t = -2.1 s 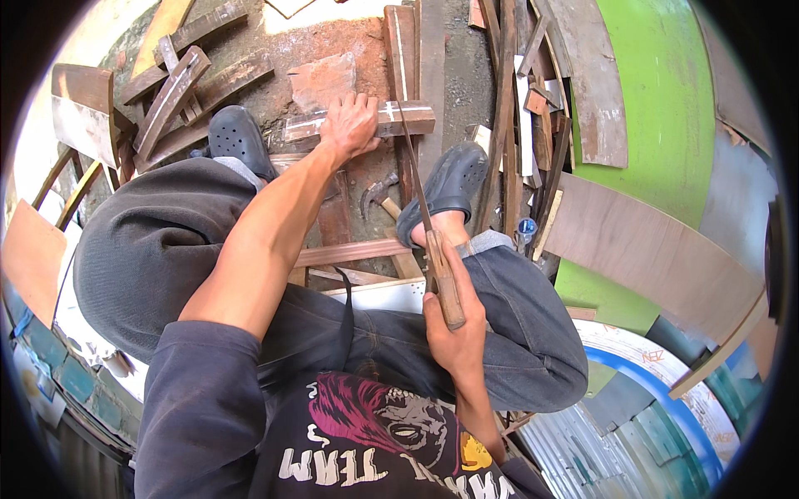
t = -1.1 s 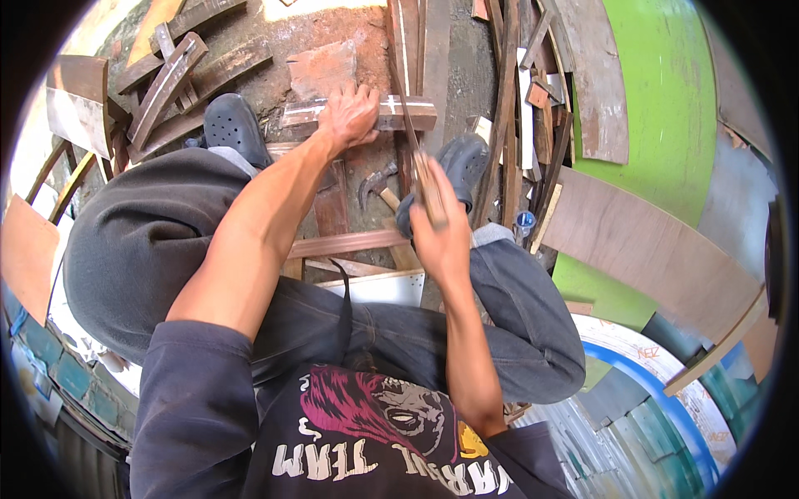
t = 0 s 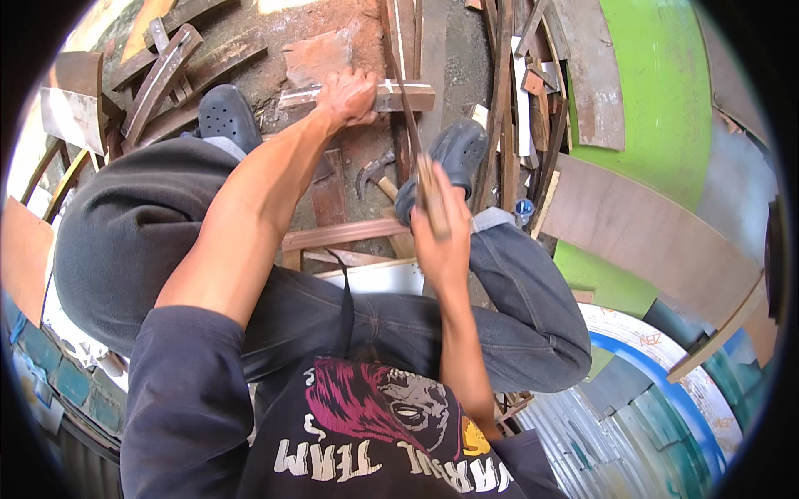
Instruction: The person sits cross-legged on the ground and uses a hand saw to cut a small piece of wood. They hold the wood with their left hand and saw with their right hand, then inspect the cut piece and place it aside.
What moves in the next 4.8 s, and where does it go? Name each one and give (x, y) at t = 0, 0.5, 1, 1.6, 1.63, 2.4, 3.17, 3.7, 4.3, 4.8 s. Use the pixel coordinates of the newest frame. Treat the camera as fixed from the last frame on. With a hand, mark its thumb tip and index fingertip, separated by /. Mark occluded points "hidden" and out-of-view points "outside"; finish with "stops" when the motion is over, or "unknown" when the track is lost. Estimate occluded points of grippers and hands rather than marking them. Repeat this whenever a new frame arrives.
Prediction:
hand saw with wooden handle: (415, 140) (416, 151) (415, 96) (420, 137) (418, 117) (438, 125) (461, 205) (521, 196) (560, 194) (537, 182)
short brown wood block with white markings: (358, 99) (359, 96) (365, 96) (360, 101) (362, 99) (365, 93) (373, 109) (369, 76) (395, 71) (406, 110)
left hand: (367, 114)/(361, 86) (365, 107)/(360, 83) (371, 106)/(365, 86) (372, 118)/(365, 86) (375, 117)/(368, 85) (380, 110)/(371, 82) (397, 122)/(376, 73) (384, 88)/(390, 41) (409, 96)/(428, 34) (430, 102)/(430, 54)
right hand: (421, 214)/(438, 165) (422, 225)/(436, 178) (426, 171)/(439, 132) (434, 208)/(446, 157) (431, 191)/(443, 144) (448, 189)/(459, 149) (465, 282)/(487, 244) (497, 342)/(538, 303) (523, 318)/(565, 282) (517, 293)/(551, 257)

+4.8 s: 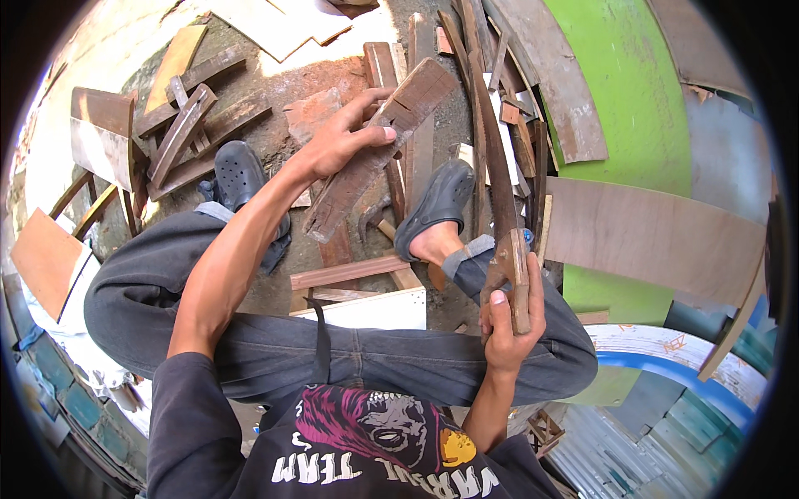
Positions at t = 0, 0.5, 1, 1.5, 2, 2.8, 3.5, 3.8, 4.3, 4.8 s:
hand saw with wooden handle: (499, 187) (494, 177) (494, 175) (488, 180) (485, 188) (485, 184) (485, 183) (484, 184) (439, 187) (380, 183)
short brown wood block with white markings: (378, 147) (359, 128) (368, 123) (400, 162) (404, 155) (404, 152) (372, 135) (371, 137) (321, 148) (319, 147)
left hand: (392, 135)/(394, 98) (377, 142)/(371, 91) (392, 133)/(395, 91) (429, 130)/(400, 107) (419, 147)/(418, 107) (423, 141)/(407, 105) (396, 136)/(406, 99) (393, 136)/(406, 102) (342, 159)/(346, 121) (339, 159)/(339, 116)
right hand: (499, 293)/(530, 255) (495, 291)/(523, 252) (492, 289)/(524, 255) (485, 281)/(514, 247) (483, 281)/(509, 246) (482, 279)/(509, 245) (483, 277)/(510, 243) (482, 275)/(508, 242) (445, 273)/(462, 237) (399, 252)/(406, 217)

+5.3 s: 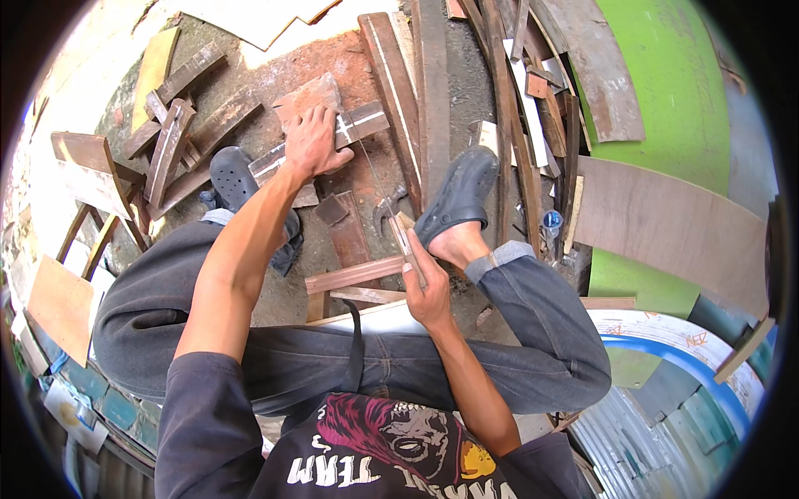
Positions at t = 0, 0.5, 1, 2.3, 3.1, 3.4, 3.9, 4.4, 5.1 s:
hand saw with wooden handle: (381, 193) (372, 162) (366, 133) (381, 184) (508, 263) (526, 217) (475, 225) (472, 204) (459, 212)
short brown wood block with white markings: (320, 142) (321, 144) (324, 145) (322, 148) (347, 140) (381, 212) (410, 347) (421, 375) (424, 384)
left hand: (344, 151)/(332, 113) (347, 153)/(334, 117) (349, 155)/(338, 116) (349, 152)/(331, 119) (367, 128)/(350, 92) (405, 238)/(417, 145) (401, 386)/(431, 296) (398, 396)/(449, 341) (395, 397)/(448, 353)
right hand: (411, 267)/(412, 233) (392, 212)/(398, 198) (389, 191)/(396, 180) (399, 230)/(407, 212) (515, 341)/(525, 303) (512, 298)/(519, 251) (485, 435)/(471, 290) (516, 433)/(476, 303) (517, 444)/(472, 289)

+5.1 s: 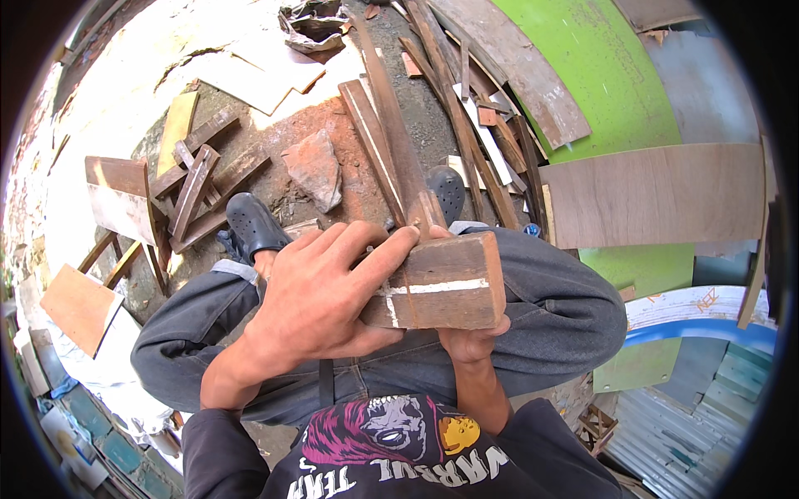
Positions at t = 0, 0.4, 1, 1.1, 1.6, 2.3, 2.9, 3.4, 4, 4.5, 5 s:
hand saw with wooden handle: (403, 152) (410, 152) (429, 155) (429, 155) (429, 158) (424, 162) (408, 172) (416, 194) (377, 190) (361, 190) (369, 189)
short brown wood block with white markings: (406, 284) (406, 281) (405, 272) (406, 271) (412, 273) (402, 269) (391, 234) (343, 198) (324, 192) stops
left hand: (388, 322)/(412, 232) (390, 320)/(415, 226) (430, 329)/(445, 293) (430, 328)/(443, 295) (422, 328)/(422, 297) (428, 318)/(423, 287) (399, 269)/(394, 181) (334, 163)/(307, 139) (299, 140)/(291, 146) (314, 142)/(292, 146) (318, 150)/(289, 145)
right hand: (507, 329)/(438, 233) (495, 338)/(457, 232) (484, 323)/(454, 237) (481, 323)/(453, 237) (459, 340)/(444, 231) (463, 318)/(444, 234) (417, 256)/(414, 206) (419, 219)/(408, 213) (374, 229)/(377, 219) (359, 230)/(362, 223) (368, 227)/(370, 219)

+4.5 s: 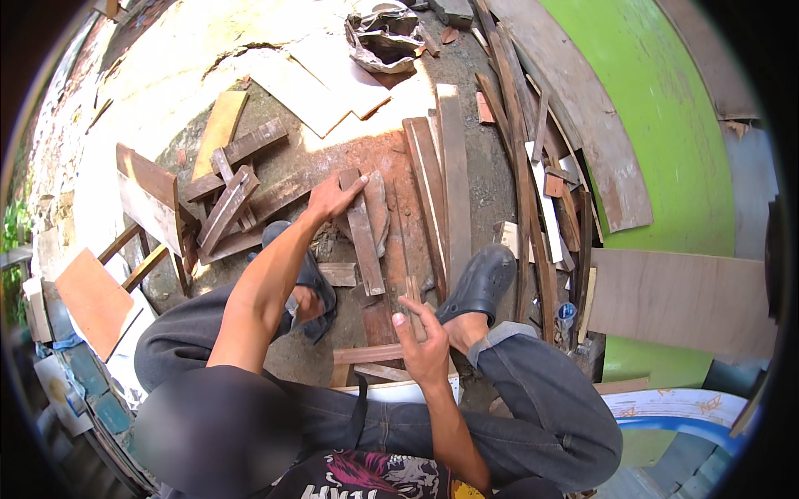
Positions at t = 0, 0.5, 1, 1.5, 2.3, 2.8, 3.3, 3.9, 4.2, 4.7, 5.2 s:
hand saw with wooden handle: (407, 268) (416, 267) (456, 263) (501, 309) (496, 281) (503, 273) (509, 276) (510, 285) (539, 284) (529, 290) (532, 296)
short brown wood block with white markings: (362, 233) (365, 236) (359, 247) (446, 307) (456, 288) (466, 284) (478, 287) (480, 293) (499, 289) (493, 293) (504, 288)
flat reddish stone slab: (377, 206) (377, 206) (377, 206) (377, 206) (356, 200) (369, 189) (359, 183) stops
long grey-brown plank: (454, 177) (454, 177) (454, 177) (454, 177) (454, 177) (454, 177) (454, 177) (423, 201) (403, 216) (375, 241) (372, 238)
left hand: (365, 182)/(340, 175) (368, 190)/(338, 173) (355, 204)/(329, 185) (474, 261)/(453, 210) (387, 226)/(325, 210) (359, 221)/(338, 170) (446, 205)/(406, 185) (404, 232)/(384, 204) (376, 244)/(363, 210) (351, 247)/(357, 211) (347, 250)/(354, 212)
right hand: (397, 316)/(401, 302) (406, 312)/(410, 297) (439, 313)/(439, 300) (438, 342)/(482, 306) (437, 312)/(472, 303) (446, 308)/(477, 302) (455, 311)/(480, 306) (457, 319)/(478, 314) (471, 314)/(497, 310) (466, 319)/(485, 311) (476, 311)/(492, 303)

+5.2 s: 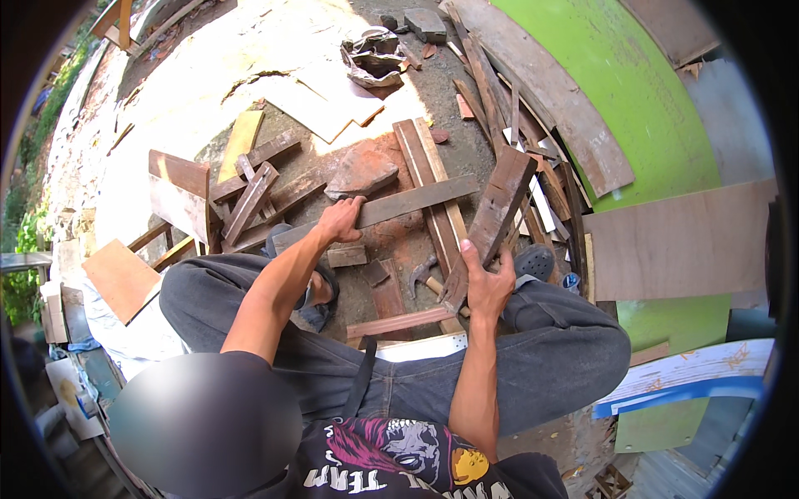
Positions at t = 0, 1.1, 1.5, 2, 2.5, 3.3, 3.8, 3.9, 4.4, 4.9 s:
short brown wood block with white markings: (489, 225) (519, 234) (507, 238) (499, 235) (509, 247) (522, 243) (517, 241) (518, 241) (515, 241) (521, 243)
long grey-brown plank: (377, 210) (311, 214) (306, 217) (318, 228) (339, 221) (339, 221) (339, 221) (339, 221) (331, 224) (373, 209)
dark brown beam with white stripe: (428, 206) (428, 206) (428, 206) (428, 206) (427, 194) (446, 182) (449, 165) stops
pale tan wooden batten: (447, 200) (447, 200) (447, 200) (447, 200) (444, 189) (462, 167) (465, 158) stops
left hand: (358, 233)/(362, 200) (285, 236)/(296, 198) (279, 236)/(287, 210) (295, 254)/(298, 230) (461, 223)/(406, 210) (471, 172)/(419, 155) (438, 183)/(422, 160) (411, 192)/(397, 171) (328, 247)/(319, 222) (377, 224)/(382, 190)
right hand: (466, 242)/(483, 245) (496, 244)/(502, 248) (487, 249)/(495, 255) (480, 245)/(488, 253) (488, 257)/(496, 262) (495, 251)/(503, 257) (494, 249)/(500, 253) (494, 248)/(499, 252) (493, 249)/(503, 252) (500, 251)/(512, 249)

